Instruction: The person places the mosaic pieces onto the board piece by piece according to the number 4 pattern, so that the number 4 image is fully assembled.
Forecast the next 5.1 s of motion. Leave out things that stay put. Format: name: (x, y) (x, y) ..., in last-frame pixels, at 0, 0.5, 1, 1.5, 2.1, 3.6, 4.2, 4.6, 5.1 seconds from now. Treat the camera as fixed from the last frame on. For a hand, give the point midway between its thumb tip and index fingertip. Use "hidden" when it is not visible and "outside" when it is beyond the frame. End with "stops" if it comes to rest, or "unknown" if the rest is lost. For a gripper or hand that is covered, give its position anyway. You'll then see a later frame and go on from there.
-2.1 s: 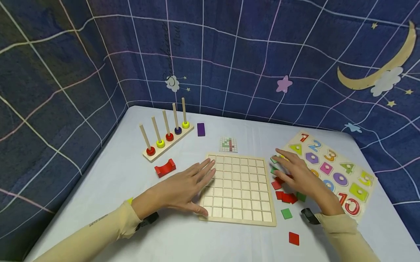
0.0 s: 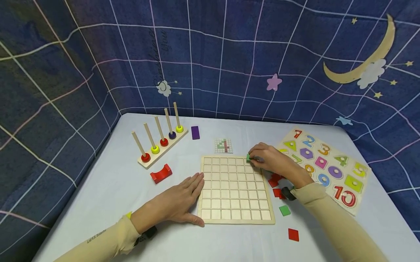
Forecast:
green square mosaic tile: (248, 157) (238, 161) stops
green square mosaic tile: hidden hidden hidden hidden (272, 168) (239, 168) (233, 168) stops
right hand: (247, 160) (237, 164) (237, 164) (245, 163) (262, 171) (233, 170) (229, 172) (229, 172) (237, 170)

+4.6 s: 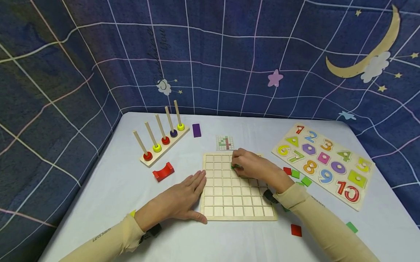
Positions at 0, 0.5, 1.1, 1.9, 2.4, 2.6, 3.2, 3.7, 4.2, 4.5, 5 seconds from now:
light green square mosaic tile: (295, 174) (295, 174) (296, 175) (297, 176) (297, 173) (294, 171) (265, 169) (236, 172) (227, 173) stops
right hand: (231, 170) (239, 167) (272, 169) (288, 180) (287, 176) (285, 174) (261, 170) (233, 173) (224, 177) stops

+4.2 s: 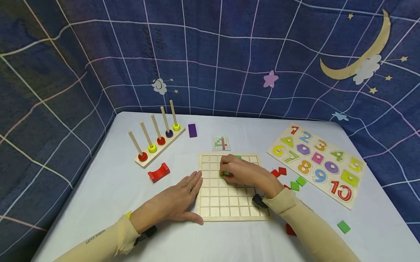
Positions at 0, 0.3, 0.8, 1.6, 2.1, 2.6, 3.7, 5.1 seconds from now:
light green square mosaic tile: (295, 186) (295, 186) (295, 186) hidden hidden (295, 184) (289, 185) (220, 179)
right hand: (220, 177) (220, 177) (221, 177) (249, 175) (273, 179) (285, 189) (279, 189) (214, 182)

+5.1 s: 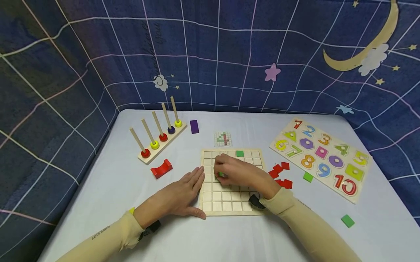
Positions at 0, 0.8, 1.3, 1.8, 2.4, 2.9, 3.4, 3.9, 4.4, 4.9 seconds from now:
green square mosaic tile: (285, 201) (285, 201) (285, 201) (285, 201) (285, 201) (287, 201) (277, 193) (255, 183) (229, 185) (217, 184)
right hand: (216, 178) (213, 180) (215, 179) (238, 175) (269, 183) (279, 207) (269, 196) (250, 185) (225, 186) (215, 187)

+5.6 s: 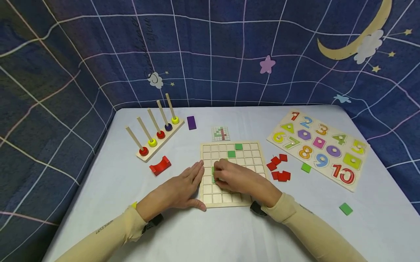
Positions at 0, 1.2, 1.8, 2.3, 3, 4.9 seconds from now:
light green square mosaic tile: (306, 167) (306, 167) (306, 167) (307, 170) (296, 165) (226, 178)
right hand: (213, 181) (254, 171) (287, 169) (297, 174) (287, 168) (221, 182)

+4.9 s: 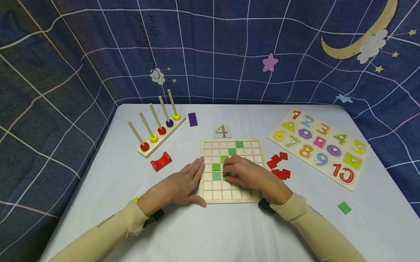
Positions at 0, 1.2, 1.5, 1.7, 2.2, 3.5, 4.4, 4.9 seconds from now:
green square mosaic tile: (345, 207) (345, 207) (345, 207) (345, 207) (345, 207) (342, 207) (314, 187) (286, 174)
right hand: (221, 179) (220, 180) (221, 183) (225, 184) (258, 179) (333, 205) (304, 191) (278, 179)

